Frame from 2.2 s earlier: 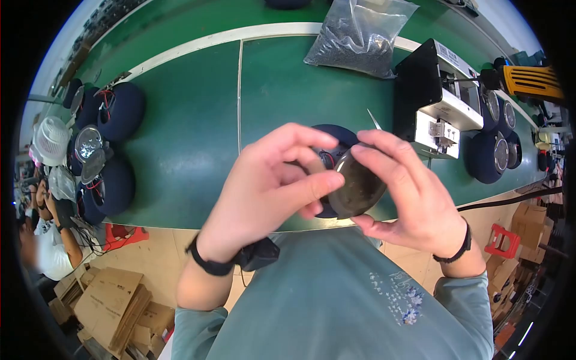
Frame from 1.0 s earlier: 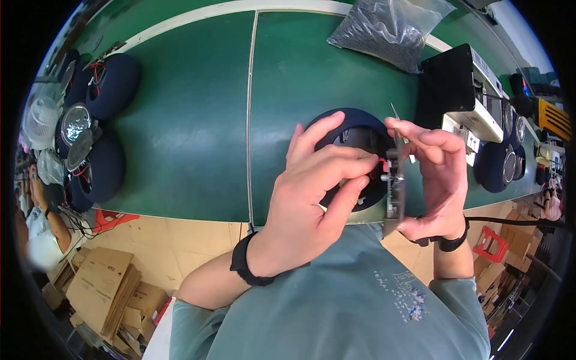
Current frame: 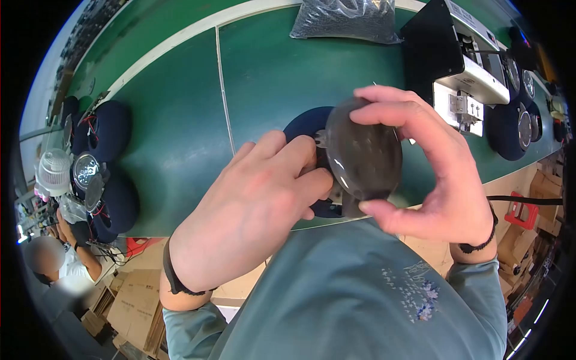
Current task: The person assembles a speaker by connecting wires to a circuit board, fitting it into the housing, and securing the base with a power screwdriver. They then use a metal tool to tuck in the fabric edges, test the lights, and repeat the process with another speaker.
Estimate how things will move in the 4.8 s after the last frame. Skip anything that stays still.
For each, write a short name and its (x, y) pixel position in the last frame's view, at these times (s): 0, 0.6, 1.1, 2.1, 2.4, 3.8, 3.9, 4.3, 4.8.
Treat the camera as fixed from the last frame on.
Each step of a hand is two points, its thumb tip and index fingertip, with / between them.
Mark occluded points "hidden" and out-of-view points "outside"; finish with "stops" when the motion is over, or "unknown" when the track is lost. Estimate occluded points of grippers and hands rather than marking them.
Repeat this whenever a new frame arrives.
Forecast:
round glossy cover with circuit board: (364, 151) (378, 150) (339, 106) (353, 97) (353, 97) (360, 131) (361, 137) (368, 147) (361, 149)
metal tweezers: (387, 104) (391, 107) (382, 144) (366, 177) (363, 177) (383, 186) hidden hidden hidden
left hand: (303, 217)/(312, 196) (299, 214)/(290, 175) (289, 207)/(297, 178) (301, 212)/(295, 183) (312, 220)/(297, 184) (338, 160)/(320, 145) (327, 159)/(323, 135) (328, 161)/(328, 139) (321, 173)/(325, 143)
right hand: (375, 207)/(361, 121) (402, 151)/(400, 139) (394, 149)/(402, 144) (400, 184)/(388, 168) (400, 180)/(383, 170) (379, 166)/(387, 137) (383, 195)/(395, 152) (373, 200)/(362, 141) (351, 212)/(371, 141)

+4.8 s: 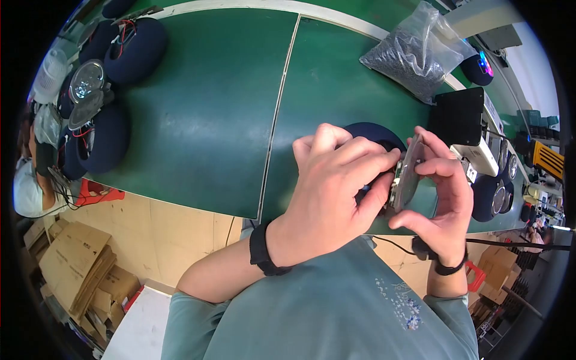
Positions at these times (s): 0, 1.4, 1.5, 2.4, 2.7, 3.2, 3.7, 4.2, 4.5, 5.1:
round glossy cover with circuit board: (408, 174) (398, 181) (397, 180) (388, 182) (392, 183) (389, 185) (389, 183) (390, 182) (388, 181) (381, 177)
small blue loop strap: hidden (350, 177) (349, 172) (345, 170) (345, 174) (343, 172) (347, 175) (350, 178) (349, 176) (338, 179)
left hand: (373, 181)/(393, 160) (337, 182)/(350, 168) (338, 182)/(351, 168) (341, 183)/(347, 161) (340, 184)/(345, 167) (340, 180)/(345, 164) (339, 175)/(340, 166) (337, 188)/(347, 168) (337, 184)/(345, 166) (331, 188)/(343, 169)
right hand: (388, 220)/(421, 170) (386, 232)/(404, 166) (386, 231)/(403, 165) (382, 223)/(392, 167) (385, 225)/(397, 169) (382, 227)/(393, 171) (382, 225)/(394, 169) (381, 224)/(393, 168) (381, 226)/(391, 169) (376, 224)/(379, 169)

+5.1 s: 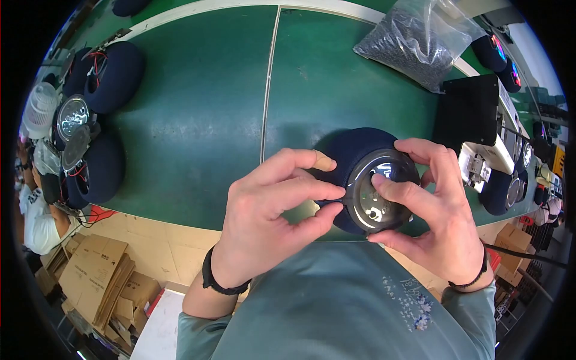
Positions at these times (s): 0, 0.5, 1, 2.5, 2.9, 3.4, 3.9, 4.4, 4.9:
navy fabric speaker housing: (362, 175) (361, 178) (367, 178) (394, 198) (391, 197) (390, 199) stops
round glossy cover with circuit board: (383, 191) (383, 191) (378, 201) (399, 220) (399, 219) (400, 223) stops
yellow power screwdriver: (557, 160) (557, 160) (557, 160) (544, 226) (551, 208) (558, 188) (562, 168) stops
small blue loop strap: (333, 200) (327, 196) (333, 205) hidden hidden (359, 226) (359, 228) stops
left hand: (327, 208)/(337, 189) (365, 229)/(363, 150) (373, 246)/(393, 162) (385, 253)/(418, 184) (385, 255)/(411, 184) (387, 261)/(405, 187) (386, 256)/(396, 201) (382, 256)/(371, 217) (390, 258)/(393, 203)
right hand: (378, 241)/(379, 185) (378, 246)/(381, 189) (386, 242)/(399, 156) unknown

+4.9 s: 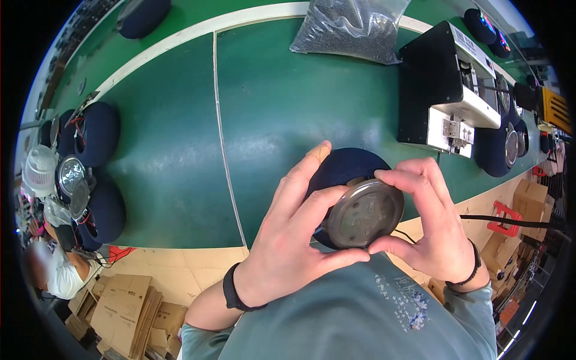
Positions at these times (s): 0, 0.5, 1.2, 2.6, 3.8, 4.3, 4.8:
navy fabric speaker housing: (351, 189) (353, 189) (346, 193) (345, 204) (351, 202) (354, 205) (355, 208)
navy round speaker with LED top: (144, 15) (144, 15) (144, 15) outside outside outside outside
small blue loop strap: (319, 229) (315, 227) (311, 223) (308, 218) (311, 221) (313, 223) (309, 227)
left hand: (362, 251)/(348, 194) (352, 252)/(331, 210) (346, 256)/(329, 200) (179, 18)/(164, 0) outside outside outside
right hand: (379, 244)/(381, 175) (379, 244)/(380, 175) (373, 252)/(361, 181) (377, 250)/(358, 209) (372, 257)/(359, 213) (373, 256)/(362, 212) (370, 255)/(353, 212)

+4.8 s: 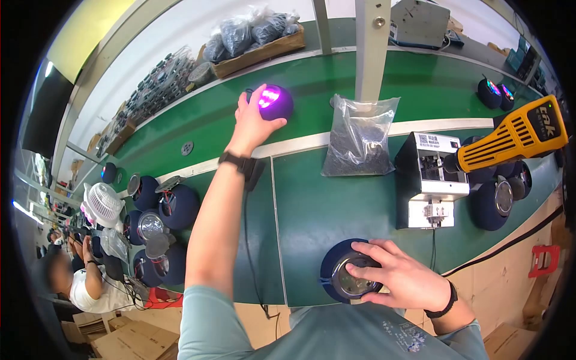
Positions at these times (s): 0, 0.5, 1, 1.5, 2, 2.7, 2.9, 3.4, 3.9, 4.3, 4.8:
navy fabric speaker housing: (353, 270) (357, 265) (360, 267) (363, 264) (361, 263) (362, 260) (361, 260) (360, 259) (360, 259) (359, 260) (363, 263)
yellow power screwdriver: (511, 140) (511, 140) (514, 172) (512, 206) (496, 206) (469, 249) (465, 252) (442, 246) (422, 247) (399, 252) (515, 205)
navy round speaker with LED top: (273, 104) (289, 109) stops
left hand: (282, 120)/(262, 88) (365, 298)/(357, 249) (364, 301)/(363, 252) (368, 295)/(363, 247) (367, 294)/(362, 247) (365, 296)/(363, 249) (365, 296)/(363, 250) (365, 296)/(365, 249) (365, 295)/(365, 249) (364, 293)/(363, 249) (366, 296)/(357, 243)
right hand: (366, 301)/(350, 271) (372, 295)/(355, 271) (528, 166)/(510, 117) (509, 210)/(490, 164) (481, 196)/(471, 181) (480, 218)/(464, 206) (475, 229)/(462, 216) (439, 228)/(430, 216) (408, 250)/(408, 232) (367, 263)/(382, 241) (526, 202)/(511, 156)

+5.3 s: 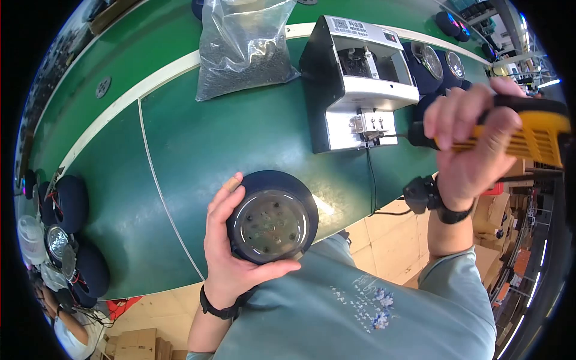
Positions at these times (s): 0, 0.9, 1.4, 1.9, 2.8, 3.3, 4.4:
navy fabric speaker housing: (273, 214) (270, 213) (262, 211) (258, 215) (264, 224) (264, 224) (240, 222)
round glossy cover with circuit board: (271, 226) (272, 225) (267, 227) (262, 228) (265, 234) (265, 234) (221, 194)
metal tweezers: (326, 208) (326, 208) (326, 208) (326, 208) (326, 208) hidden (307, 248)
yellow power screwdriver: (500, 130) (472, 136) (425, 196) (379, 235) (468, 32) stops
left hand: (298, 263)/(245, 191) (289, 261)/(247, 188) (288, 258)/(253, 195) (283, 257)/(248, 199) (241, 251)/(227, 237) (269, 270)/(227, 216) (251, 261)/(225, 185)
right hand: (522, 127)/(487, 65) (493, 103)/(437, 42) (350, 335)/(225, 82) outside/(132, 277) (393, 171)/(444, 111) (319, 200)/(320, 166) (288, 245)/(264, 246)

